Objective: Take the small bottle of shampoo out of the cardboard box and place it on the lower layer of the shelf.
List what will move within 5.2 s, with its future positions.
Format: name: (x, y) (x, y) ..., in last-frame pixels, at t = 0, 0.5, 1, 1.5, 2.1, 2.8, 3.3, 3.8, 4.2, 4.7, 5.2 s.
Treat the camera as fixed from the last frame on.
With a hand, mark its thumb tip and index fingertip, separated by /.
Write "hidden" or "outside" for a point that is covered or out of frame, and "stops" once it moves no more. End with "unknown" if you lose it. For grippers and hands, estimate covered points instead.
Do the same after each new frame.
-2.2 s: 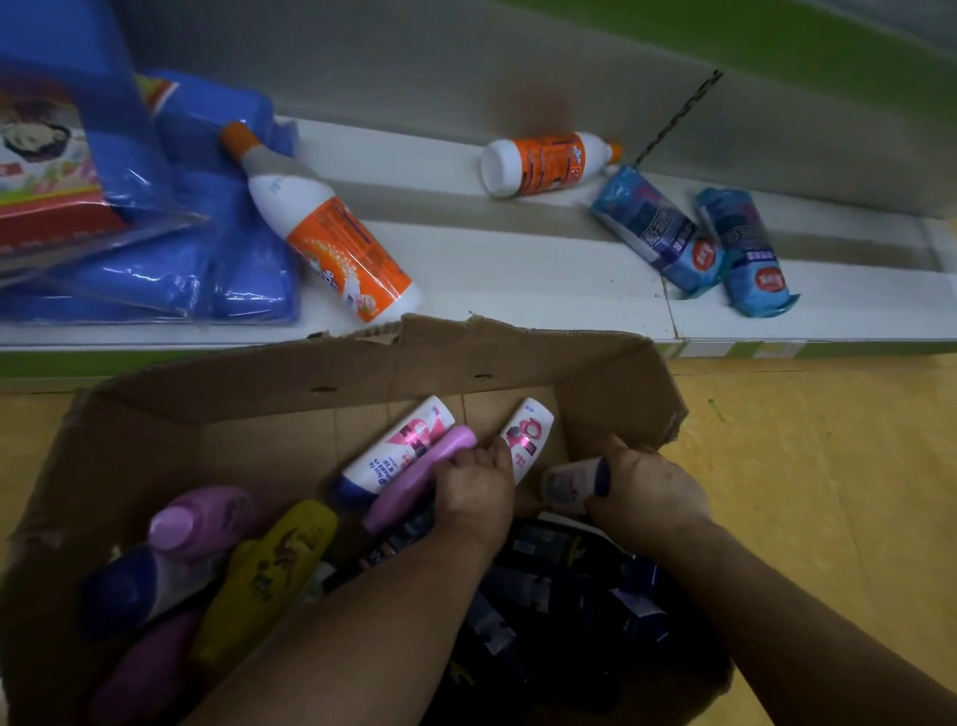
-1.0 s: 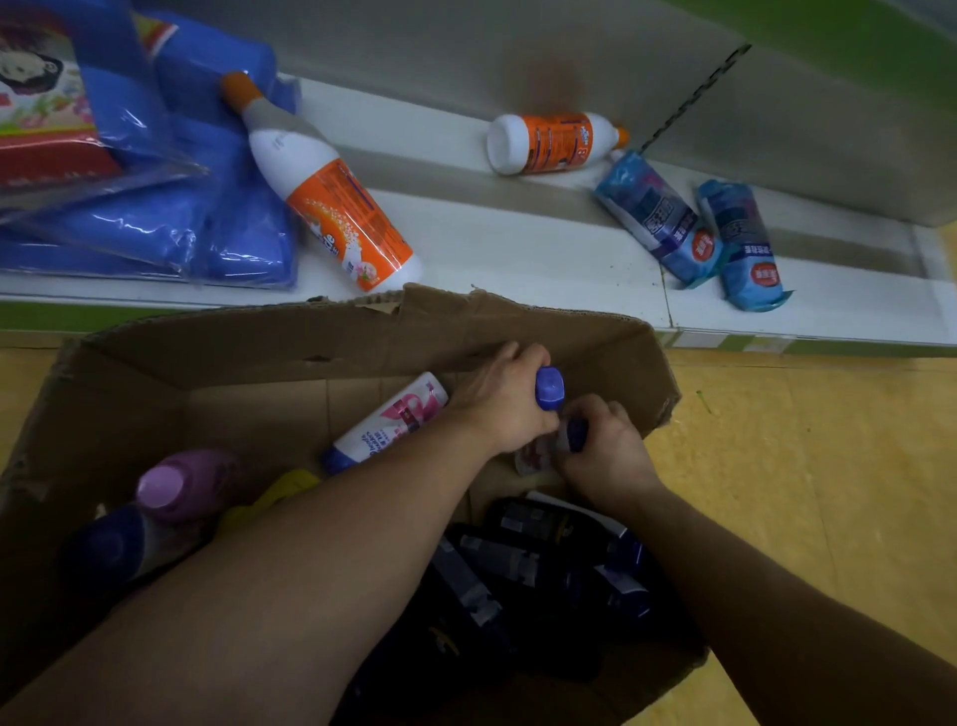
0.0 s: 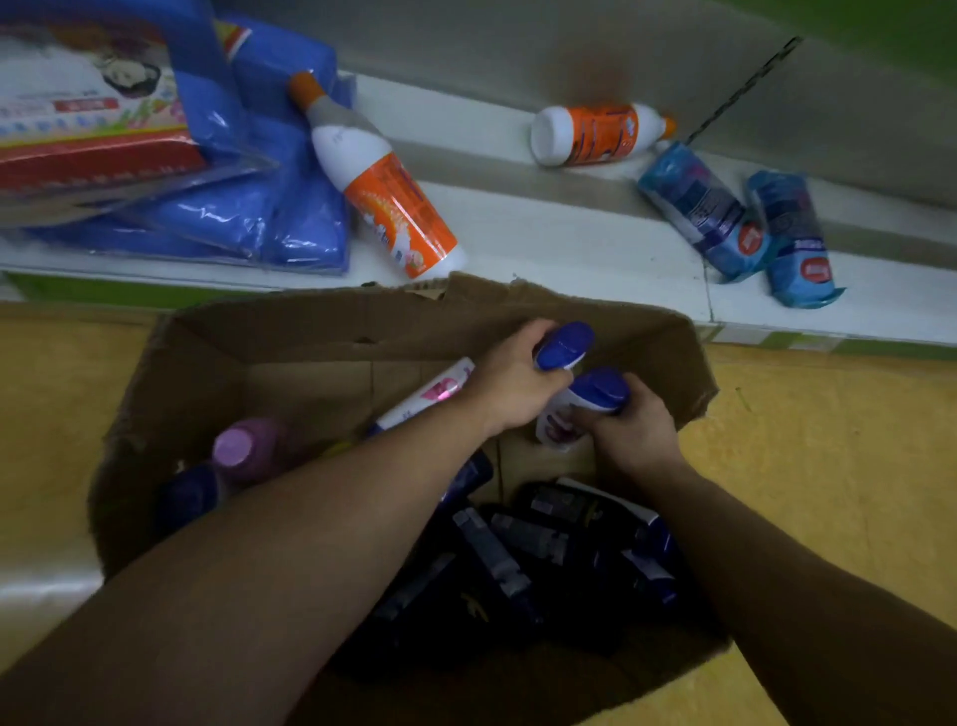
small white shampoo bottle with blue cap and red label: (579, 407) (598, 503) hidden hidden hidden hidden hidden hidden hidden hidden hidden
small white shampoo bottle with blue cap and red label: (559, 352) (489, 395) hidden hidden hidden hidden hidden hidden hidden hidden hidden
left hand: (569, 373)/(563, 334) (573, 444)/(552, 343) unknown
right hand: (567, 408)/(591, 387) (605, 490)/(637, 451) unknown

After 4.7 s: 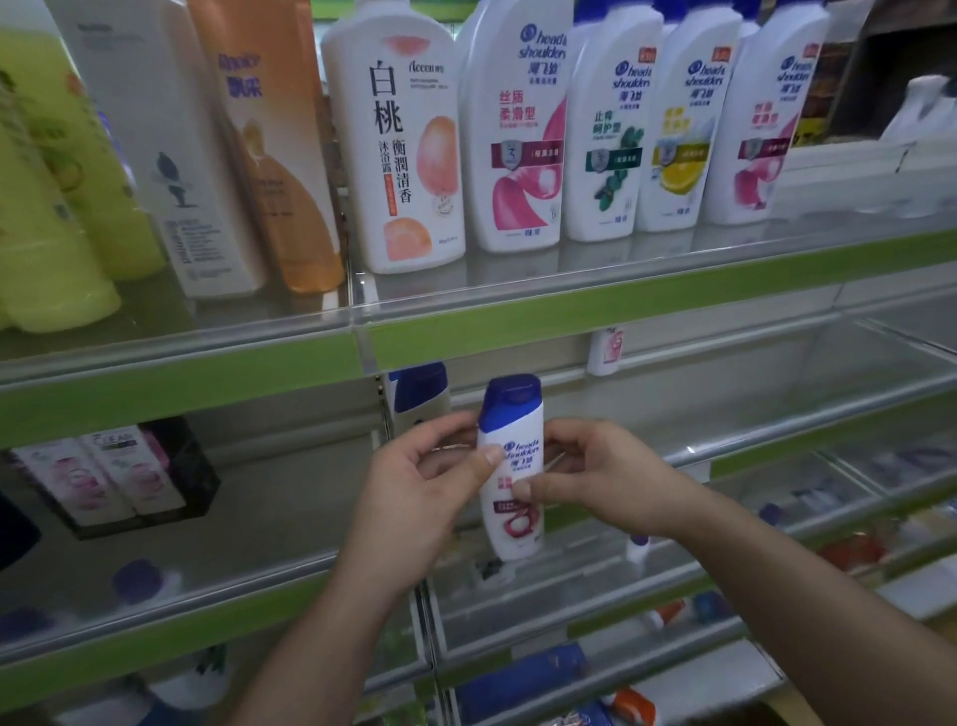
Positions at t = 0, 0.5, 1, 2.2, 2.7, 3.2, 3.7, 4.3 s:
small white shampoo bottle with blue cap and red label: (511, 467) (484, 385) (459, 383) (454, 363) (454, 363) (454, 363) hidden hidden
left hand: (493, 459)/(486, 419) (462, 512)/(461, 478) (413, 552)/(414, 521) (595, 588)/(594, 584) (662, 602)/(659, 603) (857, 720)/(857, 725) outside outside
right hand: (515, 490)/(509, 458) (478, 381)/(485, 373) (450, 362)/(464, 367) (675, 526)/(671, 538) (744, 605)/(745, 617) (893, 665)/(893, 675) outside outside

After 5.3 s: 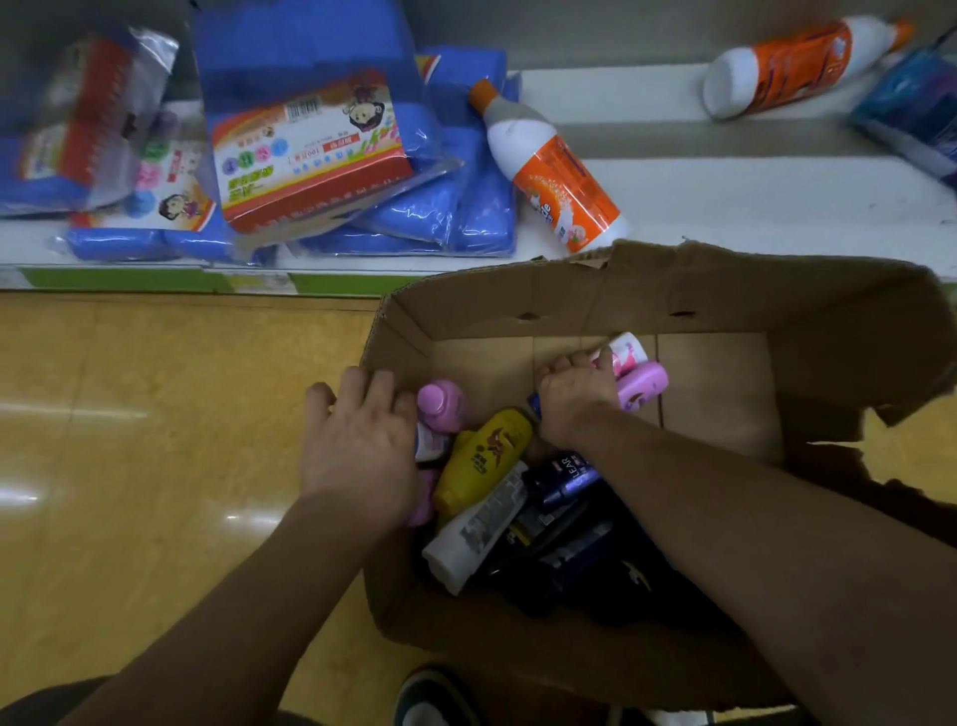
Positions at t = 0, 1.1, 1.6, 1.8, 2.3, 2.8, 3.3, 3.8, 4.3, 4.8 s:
small white shampoo bottle with blue cap and pink label: (598, 368) (589, 350) (583, 403) (588, 404) (603, 407) (601, 353) (600, 324) (784, 352) hidden hidden
small white shampoo bottle with blue cap and red label: (428, 442) (467, 444) (541, 459) (551, 457) (575, 428) (553, 385) (520, 327) (488, 221) hidden hidden
left hand: (417, 466)/(407, 406) (501, 449)/(445, 417) (552, 471)/(530, 430) (561, 471)/(539, 420) (579, 436)/(570, 396) (562, 365)/(543, 347) (535, 302)/(523, 273) (505, 208)/(466, 118) unknown
right hand: (547, 413)/(555, 374) (565, 328)/(594, 313) (577, 384)/(590, 368) (584, 393)/(593, 365) (586, 401)/(595, 376) (589, 350)/(591, 331) (600, 301)/(603, 274) (725, 346)/(734, 279) unknown

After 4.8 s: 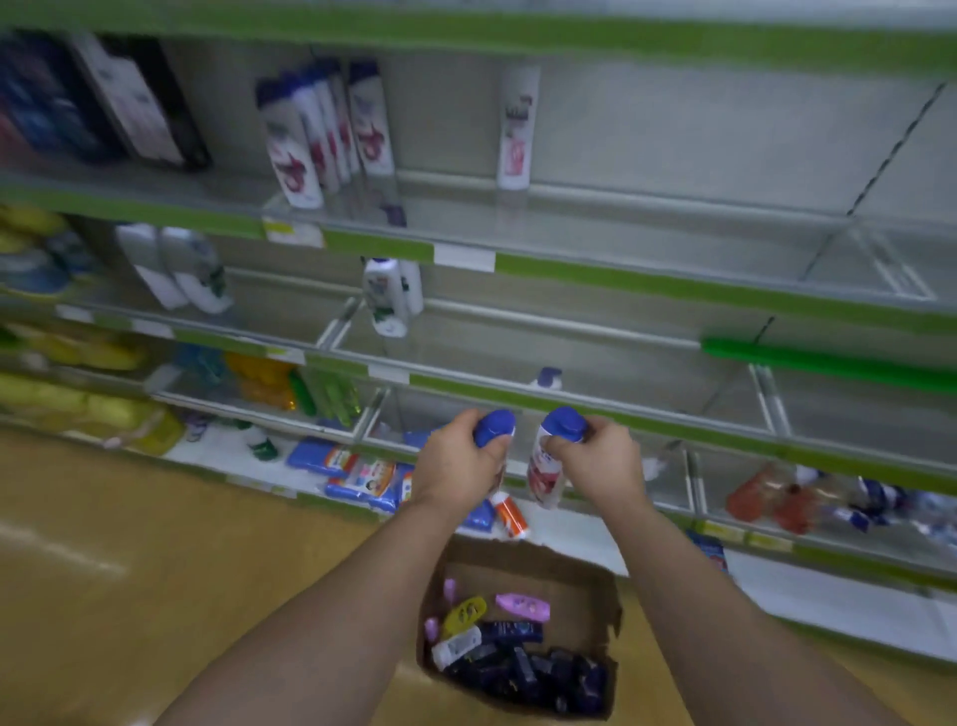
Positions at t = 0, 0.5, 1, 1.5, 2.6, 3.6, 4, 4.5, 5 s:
small white shampoo bottle with blue cap and pink label: (553, 455) (568, 338) (376, 127) (306, 82) (295, 96) (184, 9) (184, 9) (184, 9) hidden
small white shampoo bottle with blue cap and red label: (495, 445) (491, 351) (367, 192) (254, 138) (214, 124) (269, 133) (271, 117) (334, 135) (333, 135)
left hand: (505, 432)/(491, 421) (512, 298)/(488, 297) (387, 127)/(376, 139) (286, 118)/(284, 112) (243, 119)/(240, 105) (278, 103)/(281, 88) (256, 92)/(254, 66) (215, 101)/(225, 92) (216, 115)/(223, 107)
right hand: (545, 437)/(559, 432) (561, 296)/(591, 280) (431, 123)/(450, 111) (363, 106)/(379, 129) (343, 101)/(361, 131) (297, 173)/(311, 157) (303, 161)/(318, 145) (338, 147)/(355, 135) (335, 137)/(348, 127)

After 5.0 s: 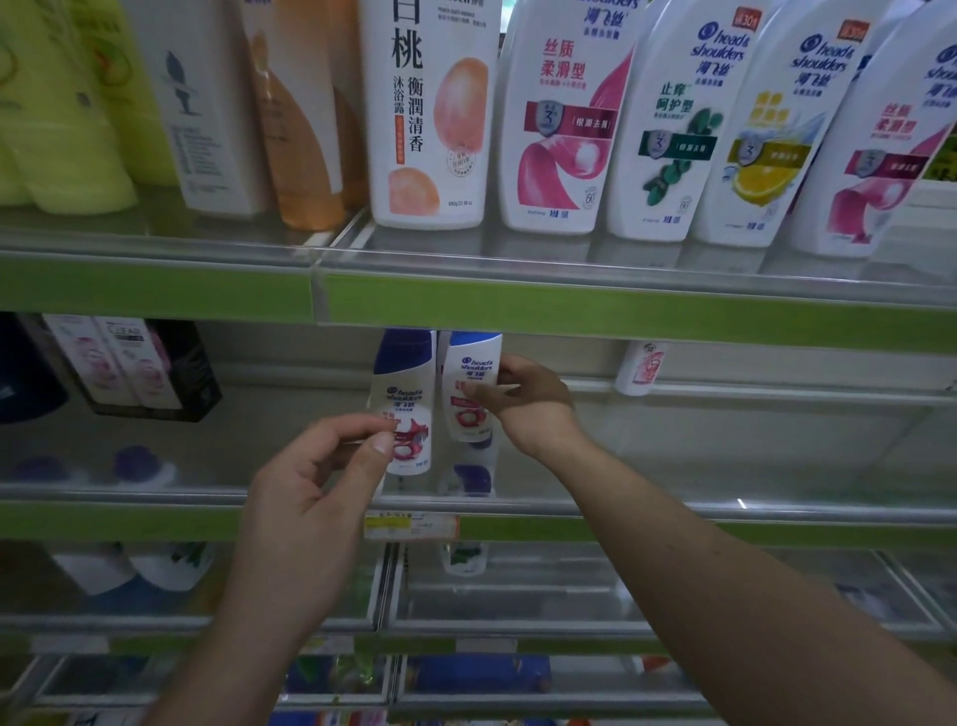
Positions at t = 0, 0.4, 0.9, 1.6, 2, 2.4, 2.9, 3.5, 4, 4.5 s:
left hand: (380, 441)/(397, 428) (399, 445)/(408, 431) (415, 457)/(419, 443) (636, 548)/(633, 542) outside outside outside outside outside outside
right hand: (465, 384)/(471, 364) (463, 377)/(468, 365) (480, 403)/(494, 389) (675, 488)/(680, 504) outside outside outside outside outside outside

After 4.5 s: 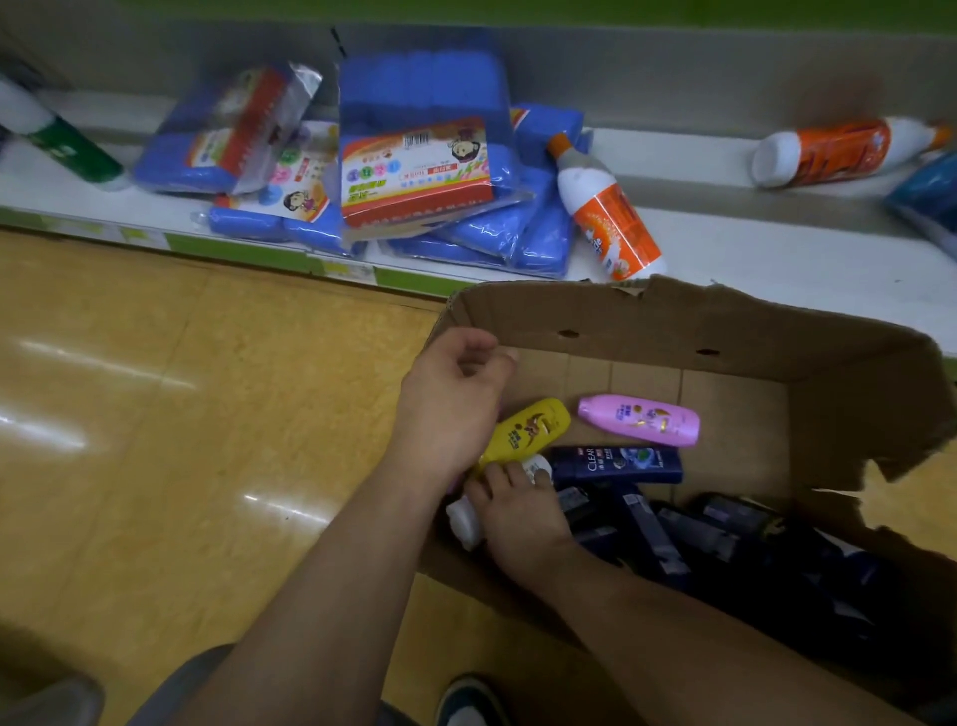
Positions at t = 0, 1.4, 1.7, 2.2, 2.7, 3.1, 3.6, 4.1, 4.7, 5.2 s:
white Clear shampoo bottle with white cap: (493, 501) (671, 440) (684, 428) hidden hidden hidden hidden hidden hidden hidden
yellow shampoo bottle: (523, 433) (562, 421) (578, 403) (792, 162) hidden hidden hidden hidden hidden hidden
left hand: (505, 348)/(497, 341) (535, 453)/(543, 398) (557, 441)/(555, 407) (834, 302)/(664, 156) unknown
right hand: (490, 521)/(476, 480) (657, 422)/(664, 385) (669, 410)/(690, 378) outside unknown

